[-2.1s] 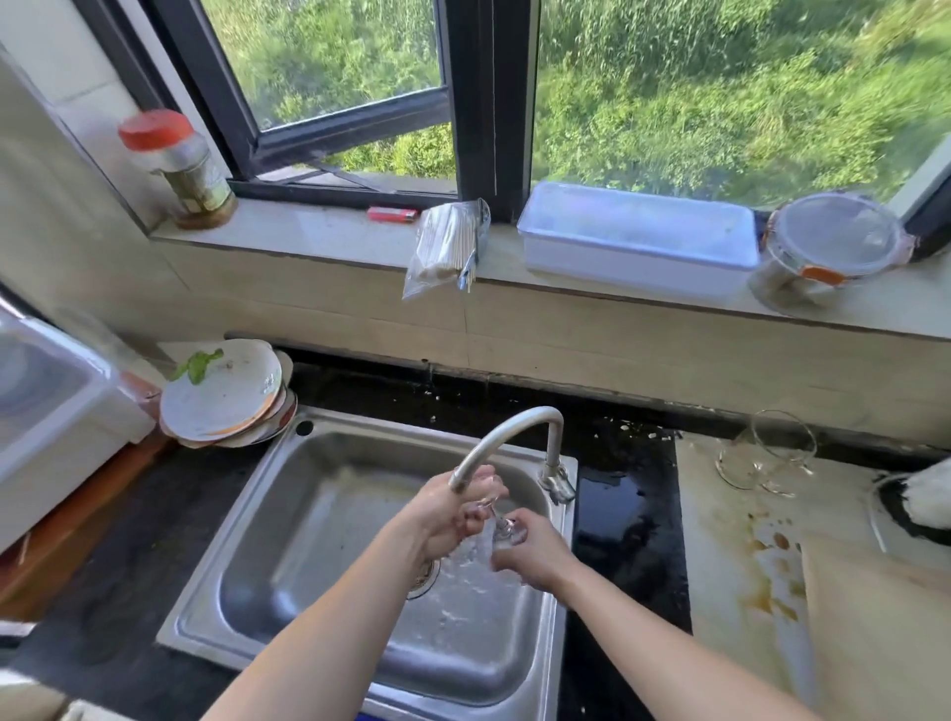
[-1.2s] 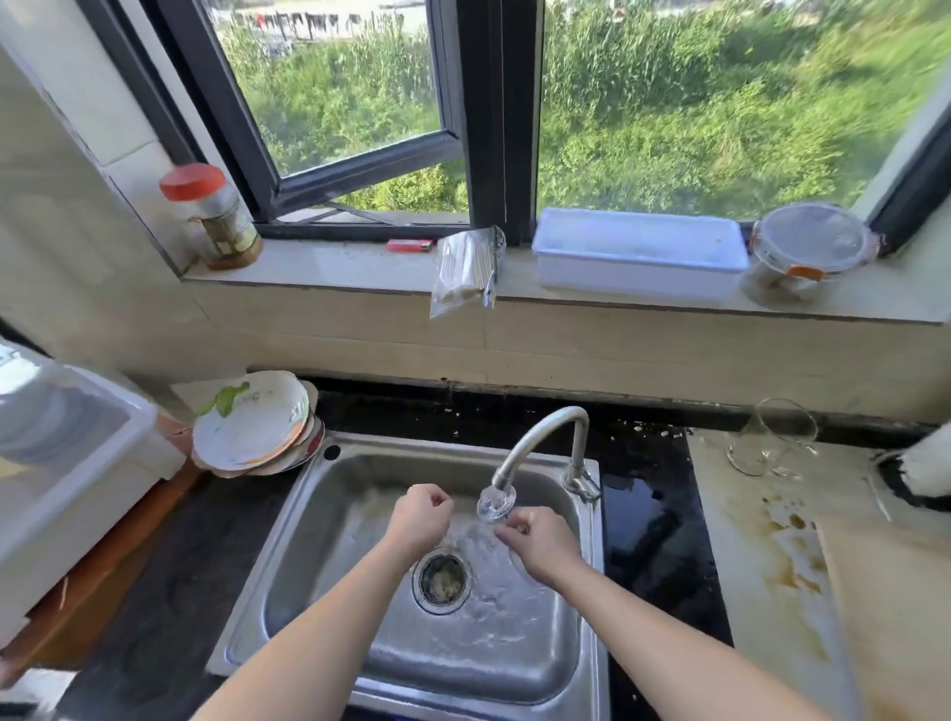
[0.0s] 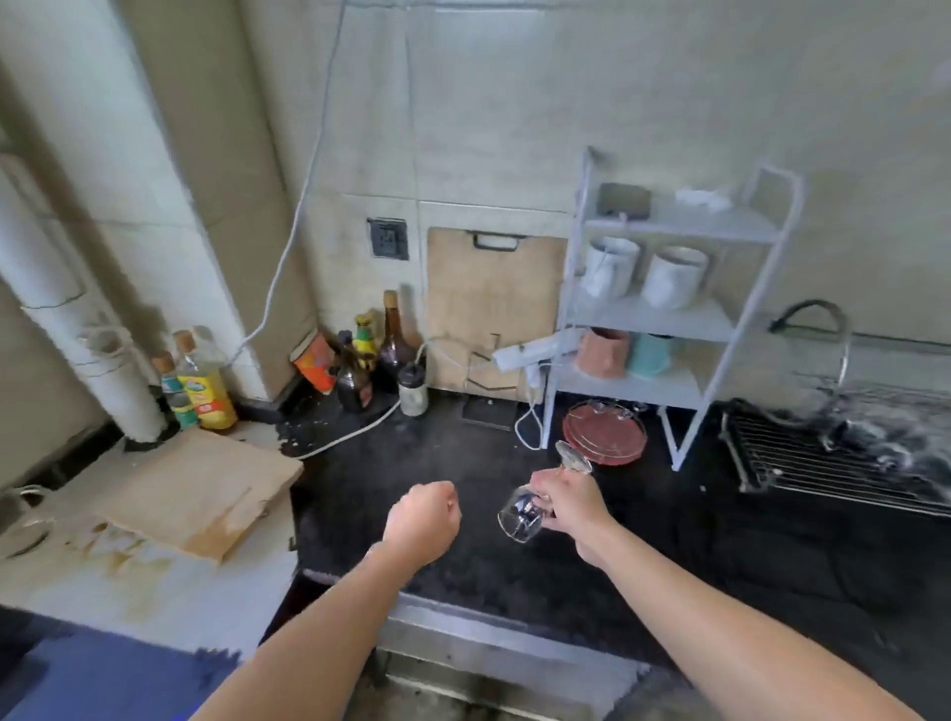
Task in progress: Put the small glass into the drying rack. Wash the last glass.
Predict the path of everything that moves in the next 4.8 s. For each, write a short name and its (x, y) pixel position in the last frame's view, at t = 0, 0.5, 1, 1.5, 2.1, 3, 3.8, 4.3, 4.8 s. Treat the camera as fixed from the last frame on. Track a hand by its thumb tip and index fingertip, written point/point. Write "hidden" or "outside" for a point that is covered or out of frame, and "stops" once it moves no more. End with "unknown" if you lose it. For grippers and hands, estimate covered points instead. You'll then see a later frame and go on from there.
small stemmed glass: (541, 495) (817, 506) (930, 482) (886, 444) (900, 442) hidden hidden hidden hidden
clear glass mug with handle: (21, 522) (21, 522) (21, 522) (21, 522) (21, 522) (21, 522) (21, 522) (5, 516) outside
left hand: (450, 501)/(453, 508) (713, 452)/(707, 460) (825, 421)/(809, 409) (818, 418)/(805, 428) (735, 472)/(726, 471) (210, 646)/(212, 646) outside outside outside
right hand: (535, 486)/(530, 485) (797, 506)/(790, 504) (910, 482)/(908, 491) (862, 453)/(869, 474) (839, 482)/(838, 474) (319, 536)/(316, 524) (28, 547)/(36, 535) outside/(15, 474) outside

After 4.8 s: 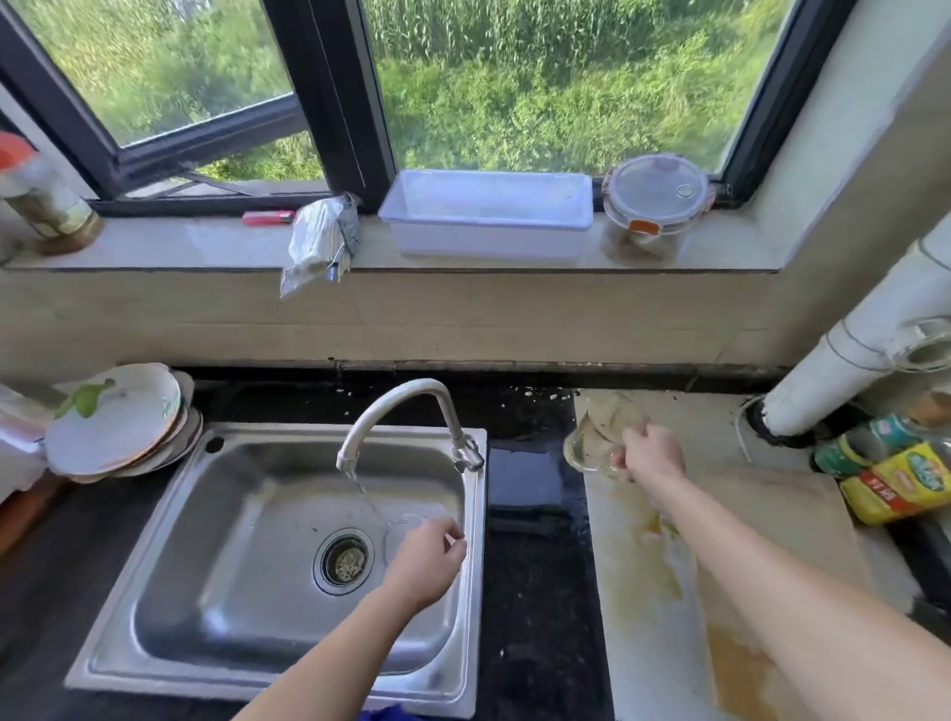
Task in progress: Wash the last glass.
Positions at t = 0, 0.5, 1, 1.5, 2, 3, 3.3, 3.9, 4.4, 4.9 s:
clear glass mug with handle: (600, 439) (383, 538) (351, 525) (345, 510) (343, 509) (349, 512) (350, 504) (344, 504) (338, 482) (368, 507)
left hand: (461, 535)/(464, 541) (348, 539)/(360, 549) (321, 511)/(344, 526) (308, 492)/(330, 498) (318, 499)/(332, 503) (325, 500)/(351, 518) (318, 498)/(350, 497) (318, 486)/(349, 510) (311, 461)/(303, 449) (357, 478)/(369, 507)
right hand: (628, 431)/(619, 445) (404, 541)/(389, 554) (365, 503)/(365, 505) (366, 505)/(366, 515) (366, 503)/(372, 511) (367, 497)/(374, 499) (380, 495)/(382, 504) (361, 482)/(371, 474) (373, 459)/(365, 485) (366, 513)/(374, 516)

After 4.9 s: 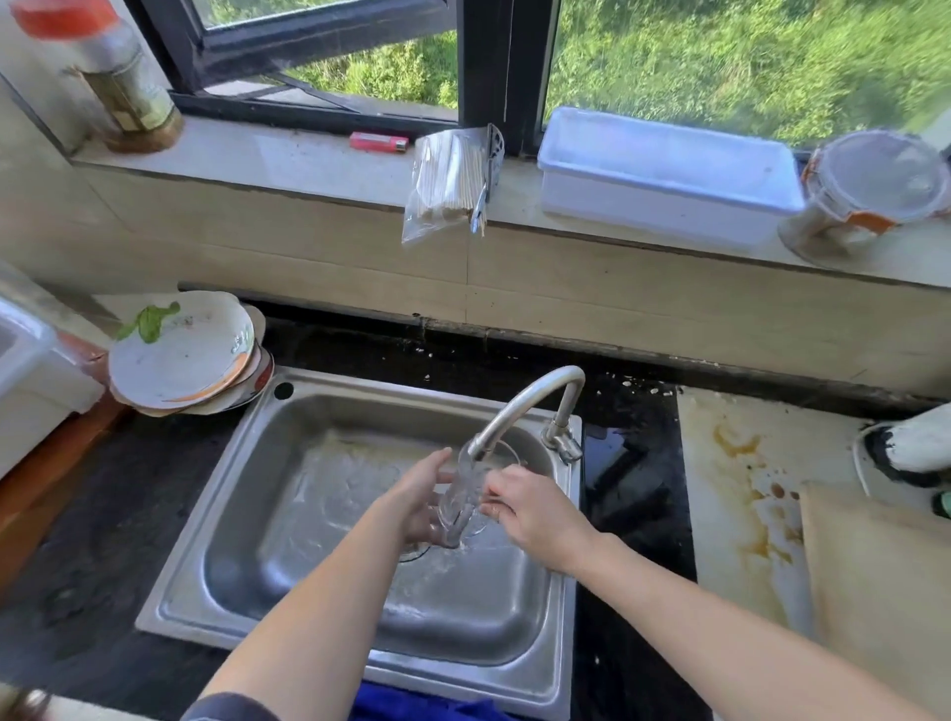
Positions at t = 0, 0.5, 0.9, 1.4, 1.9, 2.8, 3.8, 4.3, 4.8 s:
clear glass mug with handle: (468, 491) (497, 462) (467, 455) (466, 461) (462, 470) (446, 475) (448, 460) (446, 460) (431, 471)
left hand: (457, 457)/(466, 490) (477, 422)/(490, 438) (451, 417)/(453, 423) (442, 423)/(451, 434) (444, 432)/(462, 451) (433, 440)/(446, 457) (425, 438)/(447, 442) (432, 431)/(442, 453) (424, 438)/(435, 458)
right hand: (482, 504)/(491, 509) (513, 490)/(488, 477) (483, 488)/(468, 476) (460, 486)/(459, 474) (469, 487)/(452, 482) (508, 507)/(479, 492) (459, 476)/(448, 455) (448, 483)/(442, 482) (469, 503)/(443, 491)

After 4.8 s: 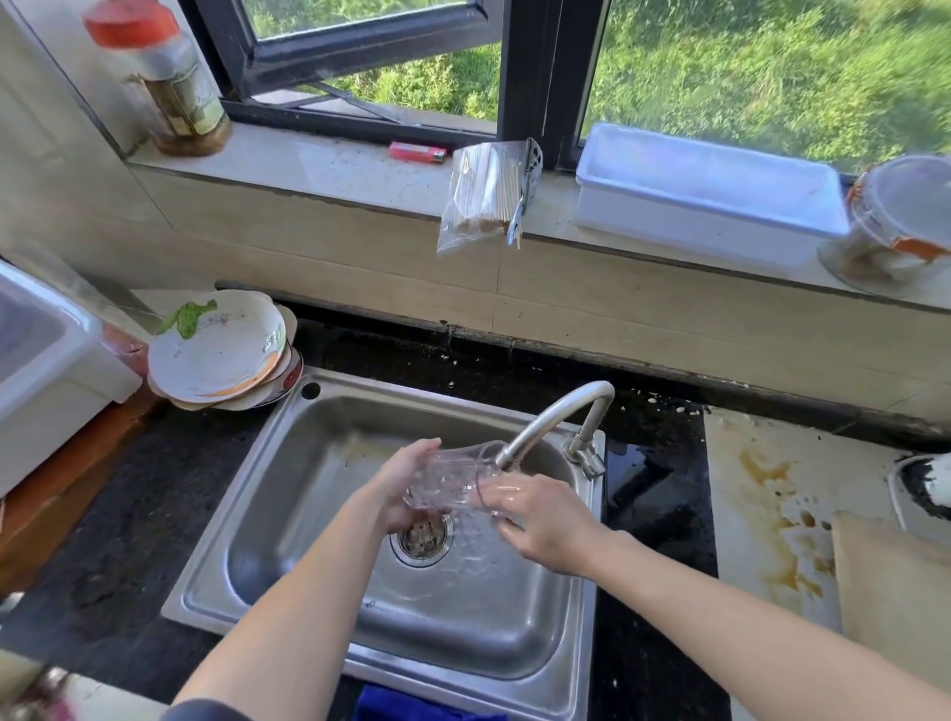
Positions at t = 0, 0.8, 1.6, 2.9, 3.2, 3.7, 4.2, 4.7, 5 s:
clear glass mug with handle: (455, 479) (451, 481) (463, 496) (517, 506) (536, 507) (502, 490) (529, 514) (489, 483) (506, 485)
left hand: (449, 445)/(458, 466) (434, 443)/(448, 463) (453, 468)/(474, 490) (476, 442)/(499, 482) (500, 450)/(505, 471) (460, 452)/(473, 486) (485, 454)/(489, 485) (451, 458)/(465, 489) (445, 465)/(448, 476)
right hand: (493, 514)/(468, 500) (482, 509)/(464, 499) (466, 524)/(458, 515) (507, 482)/(541, 446) (525, 466)/(547, 446) (485, 480)/(512, 444) (522, 480)/(520, 497) (523, 444)/(514, 469) (539, 447)/(538, 449)

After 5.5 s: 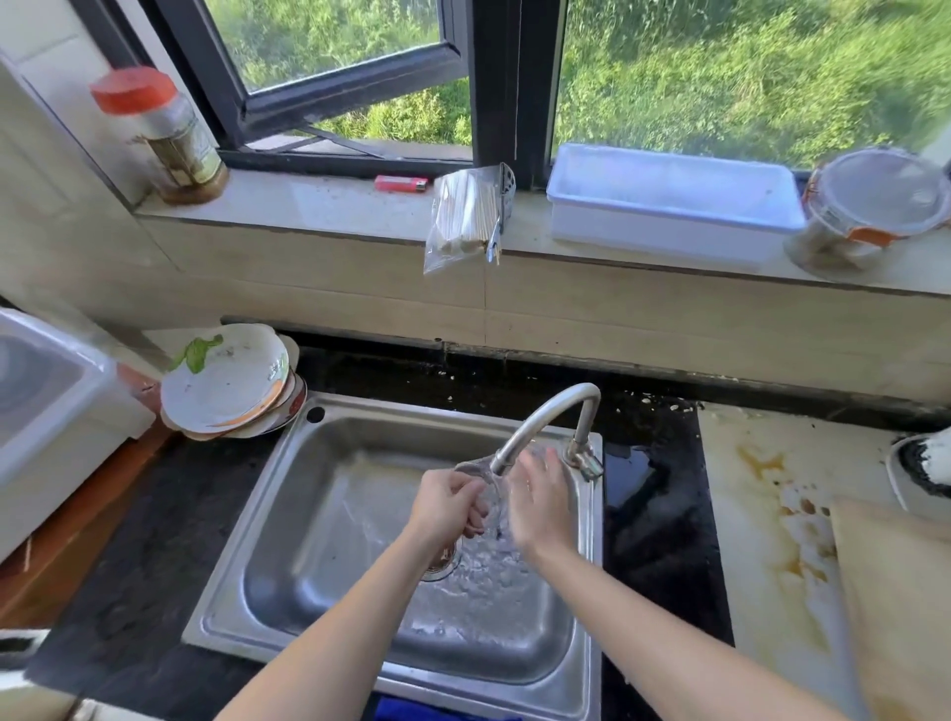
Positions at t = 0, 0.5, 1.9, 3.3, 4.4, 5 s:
clear glass mug with handle: (499, 498) (512, 496) (515, 510) (499, 493) (499, 512) (496, 508)
left hand: (476, 484)/(487, 504) (481, 486)/(492, 489) (469, 490)/(483, 503) (463, 454)/(457, 491) (464, 484)/(471, 485) (452, 513)/(462, 498)
right hand: (514, 459)/(505, 455) (515, 448)/(510, 458) (533, 431)/(523, 449) (505, 444)/(494, 453) (483, 472)/(479, 496) (511, 461)/(505, 472)

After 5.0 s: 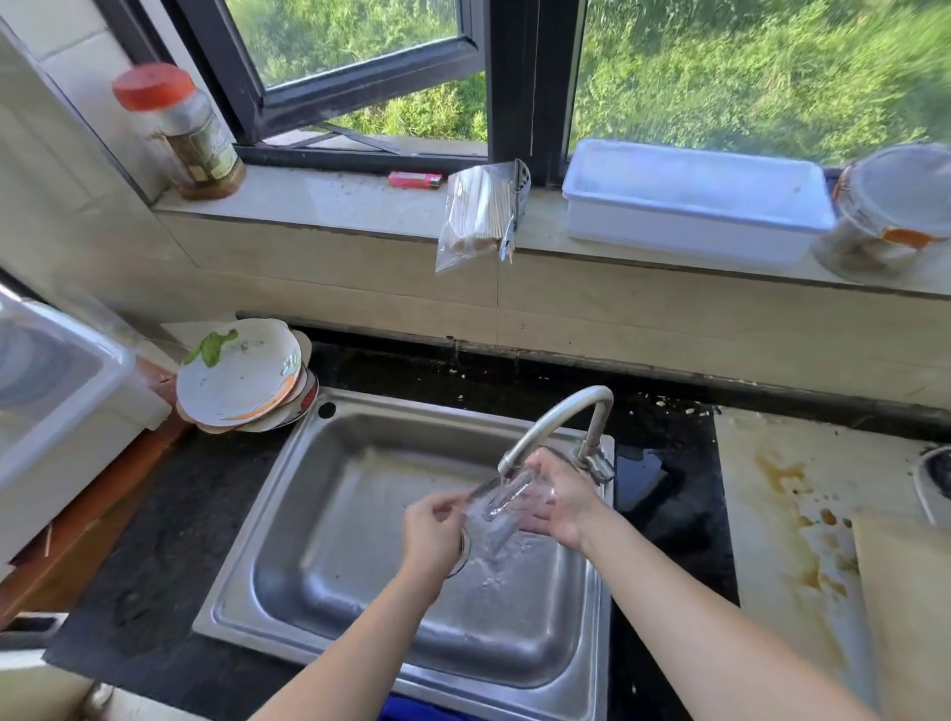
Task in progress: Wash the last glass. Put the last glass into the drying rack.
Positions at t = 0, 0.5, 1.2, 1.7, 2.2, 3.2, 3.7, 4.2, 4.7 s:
clear glass mug with handle: (504, 510) (523, 496) (477, 507) (503, 514) (522, 510) (529, 534) (691, 676) hidden hidden
left hand: (460, 513)/(470, 499) (502, 486)/(517, 497) (440, 497)/(448, 505) (476, 484)/(481, 508) (482, 514)/(487, 509) (485, 515)/(484, 521) (589, 567)/(580, 579) outside unknown
right hand: (520, 463)/(514, 474) (503, 525)/(514, 449) (469, 516)/(498, 469) (479, 525)/(509, 478) (579, 481)/(596, 472) (505, 542)/(550, 478) (668, 684)/(731, 603) unknown

